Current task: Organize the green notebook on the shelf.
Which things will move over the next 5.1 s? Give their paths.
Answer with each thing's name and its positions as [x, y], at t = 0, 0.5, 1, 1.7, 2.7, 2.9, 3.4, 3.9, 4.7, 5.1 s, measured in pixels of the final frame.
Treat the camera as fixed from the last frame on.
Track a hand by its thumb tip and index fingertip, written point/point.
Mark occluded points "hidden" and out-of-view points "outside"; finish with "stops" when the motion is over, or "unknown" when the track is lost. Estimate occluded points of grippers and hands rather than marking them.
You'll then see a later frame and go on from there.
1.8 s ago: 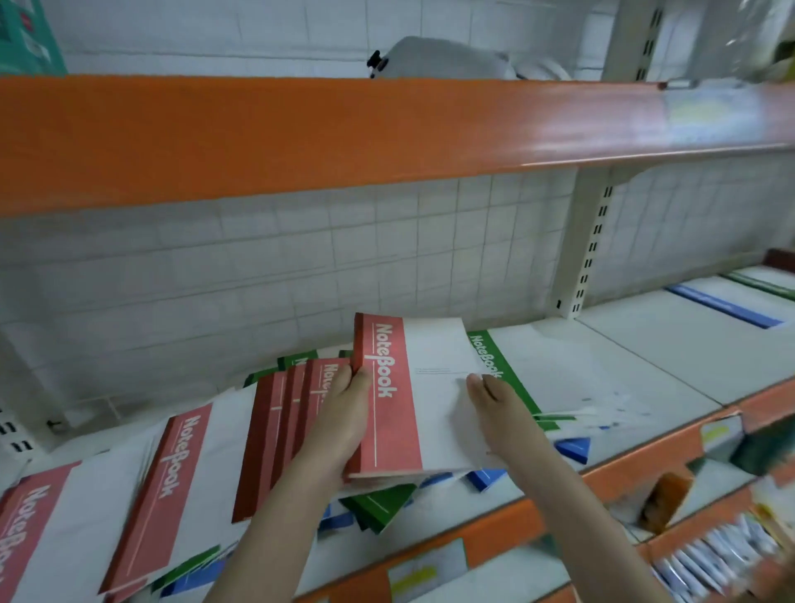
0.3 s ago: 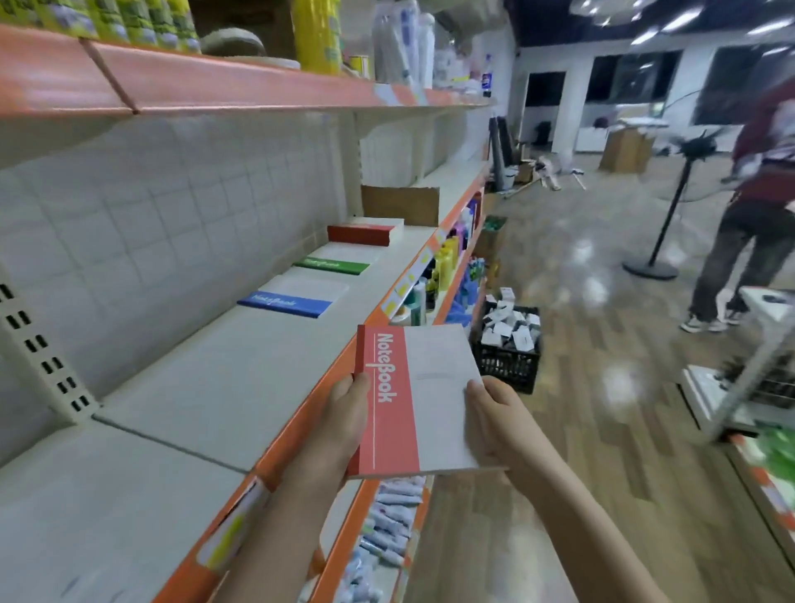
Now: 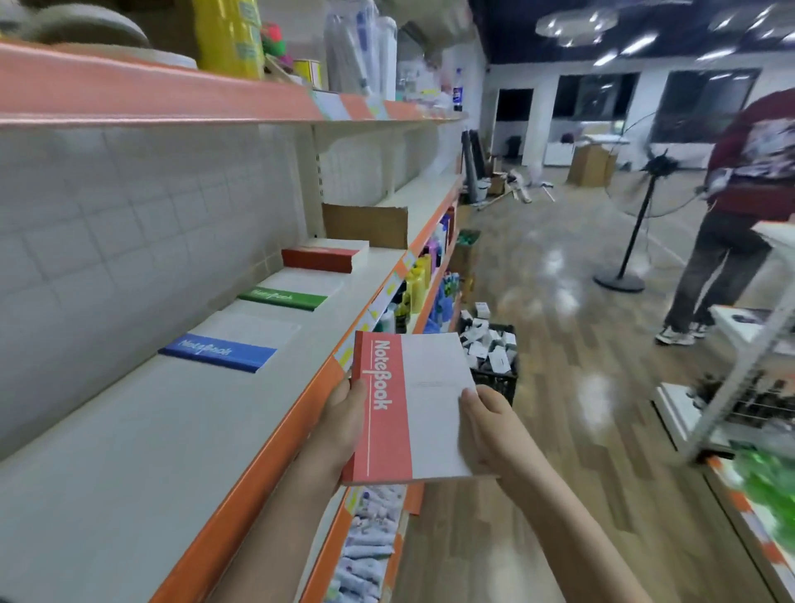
stack of red-and-white notebooks: [414, 407] [441, 343] [442, 293] [406, 273] [344, 253] [331, 258] [317, 267] [313, 272] stops
left hand: [369, 373]/[386, 386] [411, 304]/[417, 319] [420, 265]/[425, 274] [401, 241]/[401, 250] [333, 236]/[347, 242] [321, 236]/[332, 244] [312, 241]/[315, 248] [310, 247]/[308, 256] [311, 249]/[313, 250] [317, 244]/[300, 246]
right hand: [465, 388]/[451, 405] [481, 317]/[469, 328] [474, 263]/[468, 272] [437, 238]/[433, 246] [365, 220]/[378, 222] [353, 224]/[365, 226] [337, 230]/[343, 239] [336, 233]/[340, 242] [335, 234]/[330, 239] [339, 232]/[326, 227]

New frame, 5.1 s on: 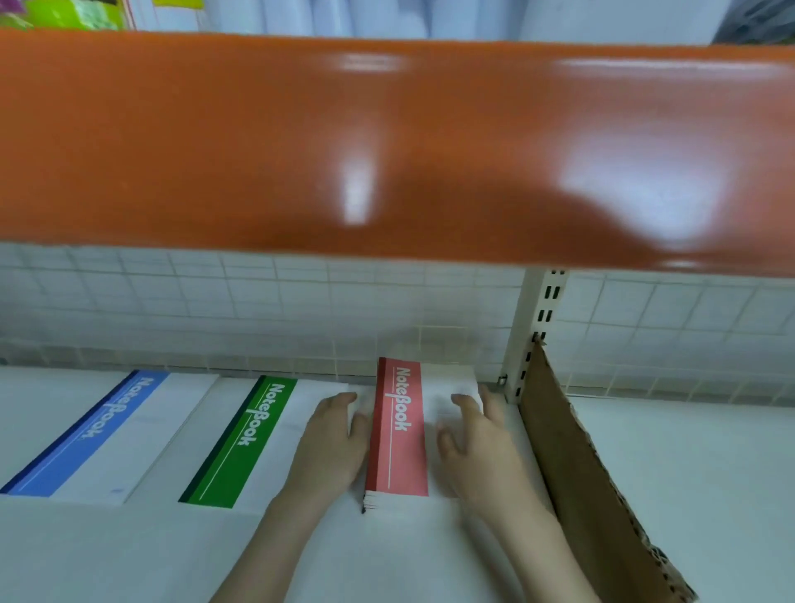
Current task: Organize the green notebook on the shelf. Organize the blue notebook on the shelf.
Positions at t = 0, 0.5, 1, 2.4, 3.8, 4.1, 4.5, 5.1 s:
left hand: [360, 405]/[352, 382] [216, 442]/[221, 422] outside outside outside outside outside outside
right hand: [441, 419]/[451, 385] [286, 432]/[294, 393] outside outside outside outside outside outside

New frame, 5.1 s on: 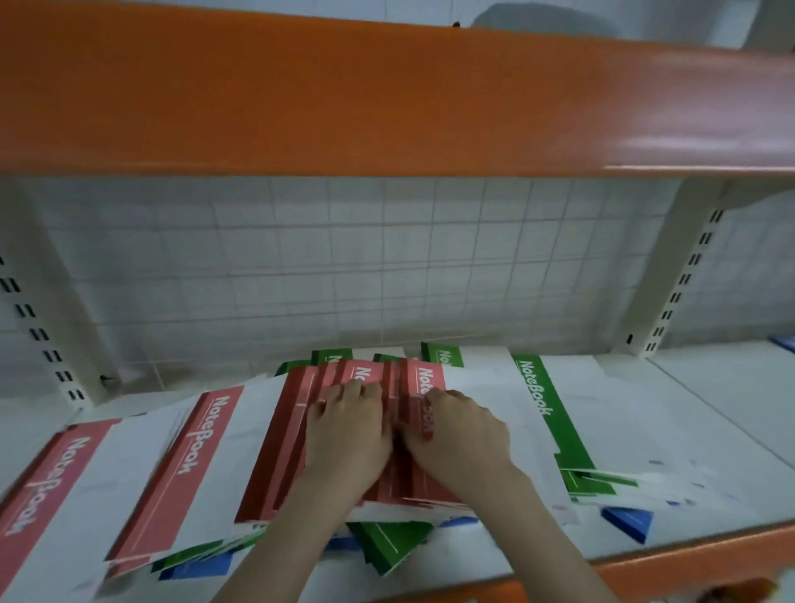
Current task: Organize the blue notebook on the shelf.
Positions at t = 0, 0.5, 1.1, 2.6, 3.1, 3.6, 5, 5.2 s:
stack of red-and-white notebooks: [472, 429] [482, 433] [491, 439] [457, 432] [441, 431] [430, 421] [363, 369] [402, 387]
left hand: [390, 405]/[381, 379] [393, 403]/[383, 377] [391, 402]/[386, 373] [363, 401]/[385, 384] [363, 381]/[389, 386] [384, 383]/[391, 375] [354, 371]/[351, 361] [350, 341]/[367, 360]
right hand: [395, 410]/[422, 418] [450, 387]/[439, 368] [422, 416]/[446, 392] [396, 386]/[388, 356] [378, 395]/[376, 339] [448, 385]/[460, 349] [397, 374]/[400, 393] [444, 392]/[445, 405]

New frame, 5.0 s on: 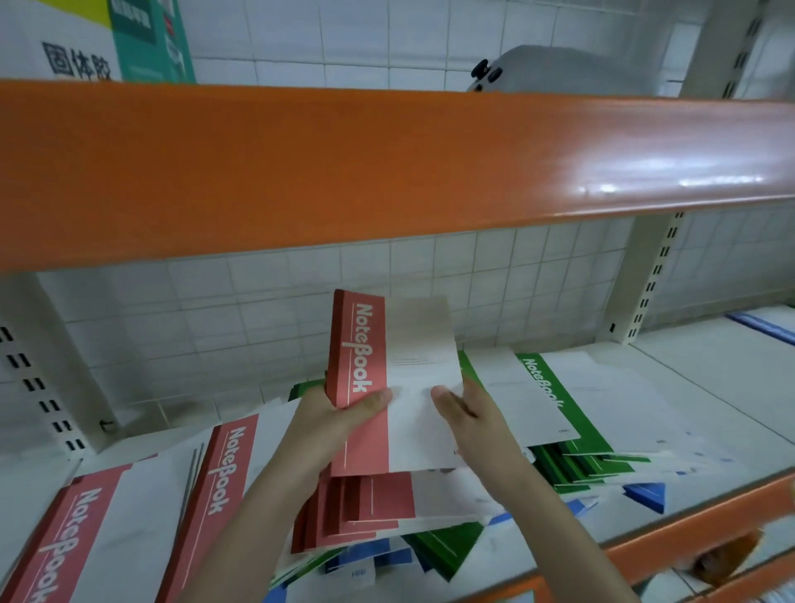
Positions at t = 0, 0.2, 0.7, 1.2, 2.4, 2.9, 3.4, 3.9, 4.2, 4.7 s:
stack of red-and-white notebooks: [393, 383] [434, 397] [700, 441] outside outside outside outside outside outside outside
left hand: [392, 386]/[382, 377] [381, 358]/[398, 374] [631, 385]/[649, 411] outside outside outside outside outside outside outside
right hand: [430, 385]/[433, 403] [477, 397]/[481, 409] [789, 448]/[759, 460] outside outside outside outside outside outside outside

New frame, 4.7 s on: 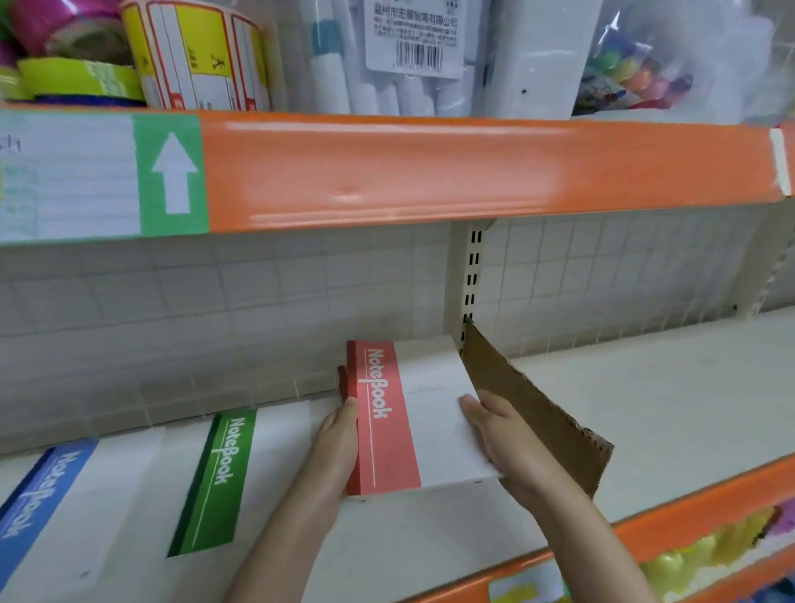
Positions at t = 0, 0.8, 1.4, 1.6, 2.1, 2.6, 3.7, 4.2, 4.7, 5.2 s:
stack of red-and-white notebooks: [417, 414] [406, 397] [401, 407] [402, 406] [401, 407] [403, 406] hidden hidden hidden hidden
left hand: [353, 397]/[382, 412] [349, 385]/[365, 401] [342, 404]/[363, 415] [345, 407]/[368, 420] [346, 405]/[368, 415] [324, 420]/[308, 408] outside unknown
right hand: [464, 396]/[441, 400] [436, 377]/[439, 384] [437, 384]/[439, 394] [436, 384]/[431, 392] [429, 396]/[425, 398] [420, 390]/[424, 363] outside unknown

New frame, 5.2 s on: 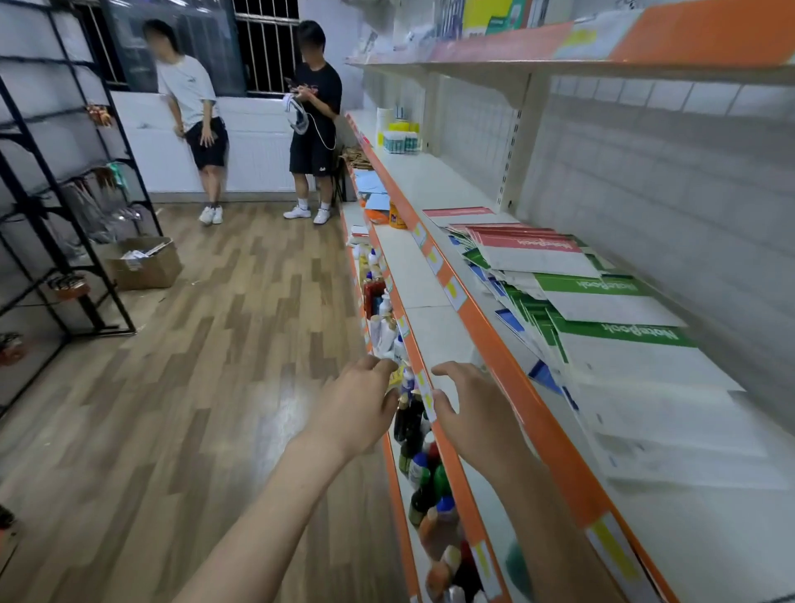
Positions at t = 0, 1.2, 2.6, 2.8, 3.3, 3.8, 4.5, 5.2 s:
stack of red-and-white notebooks: [532, 251] [532, 251] [532, 251] [522, 254] [521, 255] [515, 249] [518, 248] [514, 240]
left hand: [397, 381]/[396, 358] [408, 221]/[418, 213] [521, 226]/[535, 228] [520, 224]/[537, 228] [521, 224]/[534, 233] [525, 216]/[543, 220] [511, 214]/[537, 214] [530, 204]/[532, 213]
right hand: [436, 383]/[429, 359] [429, 227]/[433, 220] [524, 232]/[530, 234] [513, 218]/[532, 236] [529, 216]/[551, 215] [523, 215]/[553, 187] [511, 213]/[532, 214] [515, 201]/[542, 188]

